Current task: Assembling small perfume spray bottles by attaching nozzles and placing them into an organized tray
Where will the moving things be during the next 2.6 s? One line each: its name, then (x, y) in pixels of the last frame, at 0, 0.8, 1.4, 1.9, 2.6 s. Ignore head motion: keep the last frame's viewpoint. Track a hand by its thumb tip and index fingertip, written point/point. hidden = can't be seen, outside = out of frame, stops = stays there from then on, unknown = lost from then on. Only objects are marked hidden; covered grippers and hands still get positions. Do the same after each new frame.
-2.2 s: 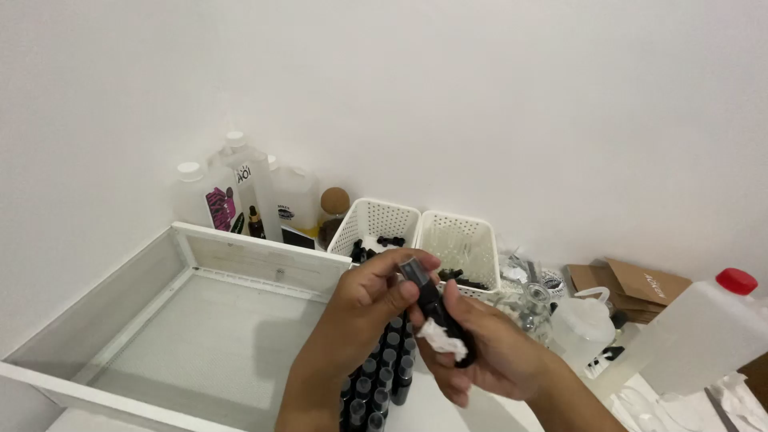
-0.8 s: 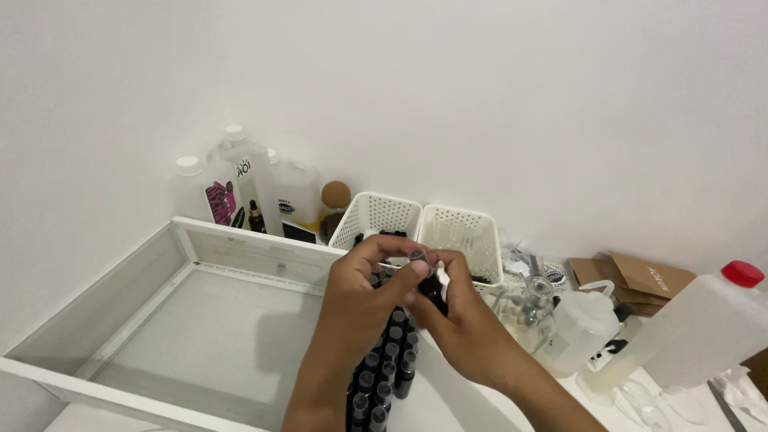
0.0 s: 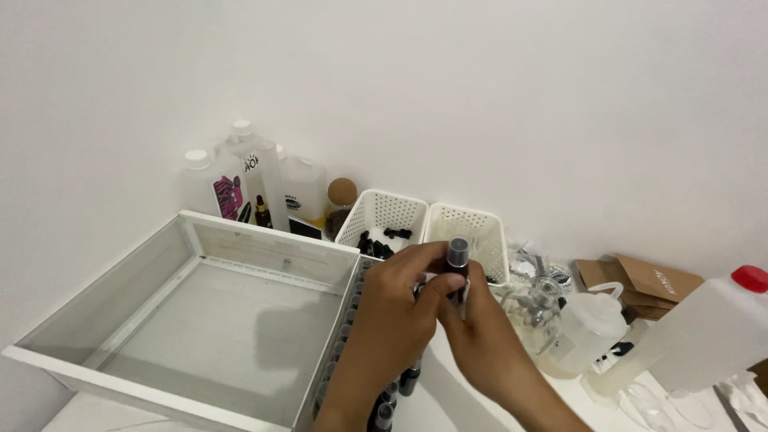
small black spray bottle: (457, 274) (444, 265) (486, 308) (500, 353) (383, 430)
crumpled white tissue: hidden (485, 230) (505, 324) (519, 390) (428, 419)
left hand: (453, 275)/(461, 256) (445, 273)/(456, 256) (494, 320)/(489, 295) (522, 379)/(521, 333) outside
right hand: (437, 290)/(434, 266) (509, 226)/(489, 195) (499, 265)/(511, 303) (486, 375)/(482, 336) (403, 416)/(417, 415)

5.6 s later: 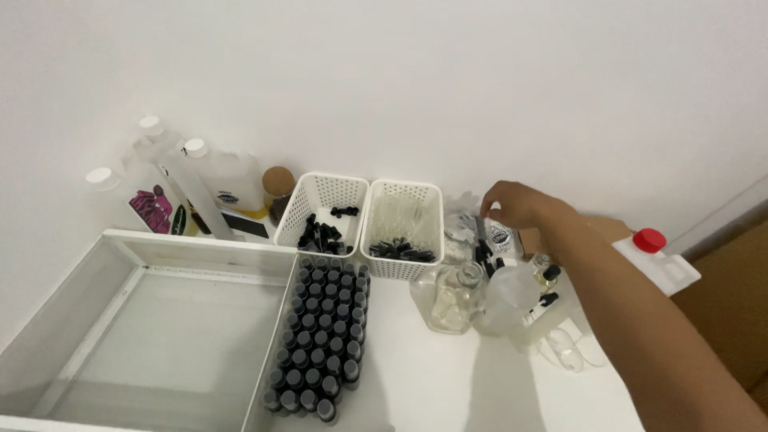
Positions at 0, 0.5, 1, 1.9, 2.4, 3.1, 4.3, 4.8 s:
clear plastic bag of labels: (463, 221) (460, 217) (486, 195) (431, 365) (442, 371) (439, 369) (475, 374) (475, 371)
right hand: (488, 212)/(482, 222) (478, 217)/(462, 212) (550, 194)/(517, 171) (485, 367)/(495, 352) (490, 384)/(490, 376) (455, 389)/(458, 358) (502, 387)/(501, 372) (508, 409)/(500, 387)

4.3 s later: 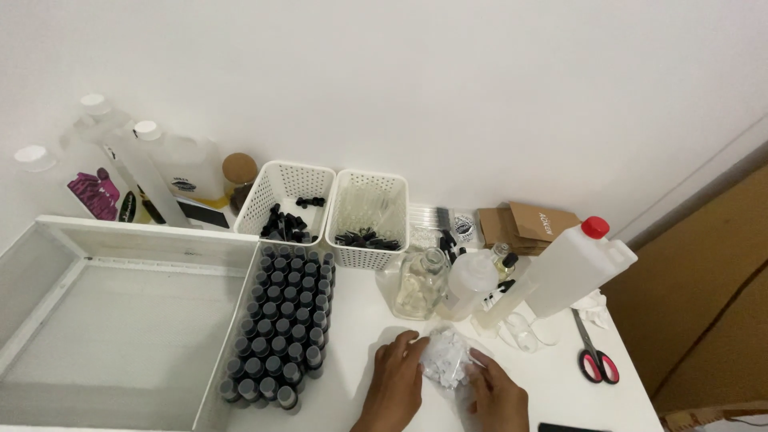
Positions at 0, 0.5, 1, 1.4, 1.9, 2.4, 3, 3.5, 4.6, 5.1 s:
clear plastic bag of labels: (445, 358) (445, 354) (453, 360) (437, 353) (439, 359) (430, 345) (422, 370) (435, 367) stops
small black spray bottle: (314, 361) (314, 361) (314, 361) (314, 361) (314, 361) (314, 361) (314, 361) (311, 360) (382, 358) (382, 358)
small label sticker: hidden hidden hidden hidden hidden hidden hidden (429, 361) (412, 356) (404, 303)
left hand: (418, 367)/(428, 340) (460, 416)/(434, 358) (419, 381)/(449, 342) (391, 386)/(400, 353) (403, 401)/(410, 376) (393, 365)/(405, 341) (356, 389)/(355, 365) (323, 380)/(331, 361) (401, 353)/(411, 353) (396, 302)/(401, 305)
right hand: (471, 368)/(469, 354) (475, 390)/(469, 369) (453, 401)/(450, 371) (426, 380)/(429, 356) (424, 359)/(435, 362) (430, 346)/(431, 350) (434, 348)/(432, 350) (432, 359)/(426, 362) (429, 359)/(421, 352) (418, 313)/(418, 306)

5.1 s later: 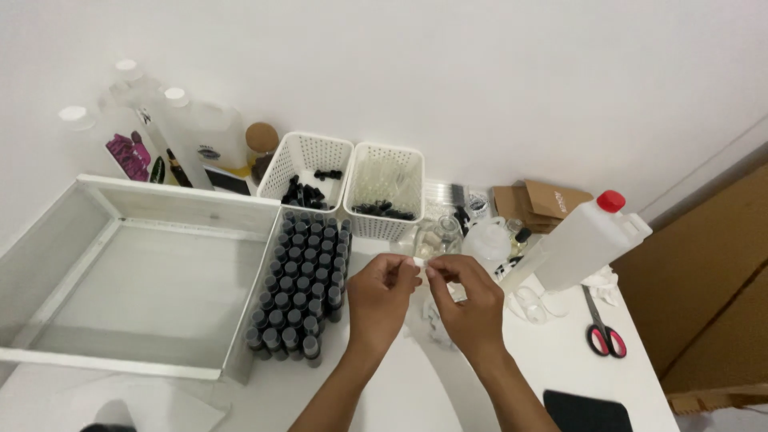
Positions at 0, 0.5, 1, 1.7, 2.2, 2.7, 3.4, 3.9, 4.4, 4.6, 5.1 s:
small label sticker: (419, 263) (430, 230) (428, 229) (425, 223) (423, 227) (428, 224) stops
left hand: (411, 262)/(416, 266) (427, 234)/(430, 233) (425, 228)/(424, 227) (420, 227)/(421, 221) (415, 228)/(420, 226) (418, 232)/(428, 223) (423, 234)/(431, 226) (422, 235)/(430, 228) (427, 236)/(434, 225) (422, 233)/(429, 227) (428, 236)/(432, 228)
right hand: (432, 271)/(432, 265) (435, 234)/(437, 231) (434, 236)/(433, 238) (432, 233)/(423, 221) (426, 233)/(426, 230) (431, 230)/(432, 226) (437, 231)/(437, 228) stops

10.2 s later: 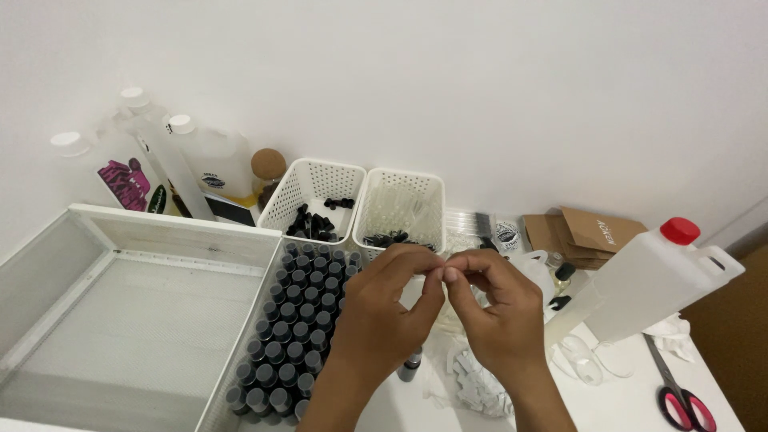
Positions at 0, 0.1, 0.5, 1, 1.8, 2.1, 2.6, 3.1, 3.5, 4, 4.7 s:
small black spray bottle: (410, 365) (410, 365) (410, 365) (410, 365) (410, 365) (410, 365) (410, 365) (410, 365) (410, 365) (410, 365) (411, 279)
small label sticker: (443, 265) (441, 266) (405, 262) (407, 265) (411, 265) (412, 264) (411, 264) (453, 279) (462, 281) (512, 264) (480, 260)
left hand: (434, 271)/(439, 269) (434, 270)/(438, 268) (396, 262)/(397, 266) (396, 264)/(397, 266) (400, 265)/(402, 268) (399, 265)/(402, 267) (398, 264)/(401, 265) (440, 286)/(441, 282) (440, 301)/(449, 285) (434, 319)/(435, 283) (423, 289)/(408, 286)
right hand: (449, 271)/(447, 272) (449, 272)/(447, 274) (490, 279)/(482, 287) (440, 333)/(443, 342) (446, 346)/(426, 342) (440, 344)/(422, 341) (418, 319)/(419, 329) (480, 271)/(460, 290) (480, 276)/(471, 294) (536, 263)/(524, 270) (499, 260)/(494, 267)

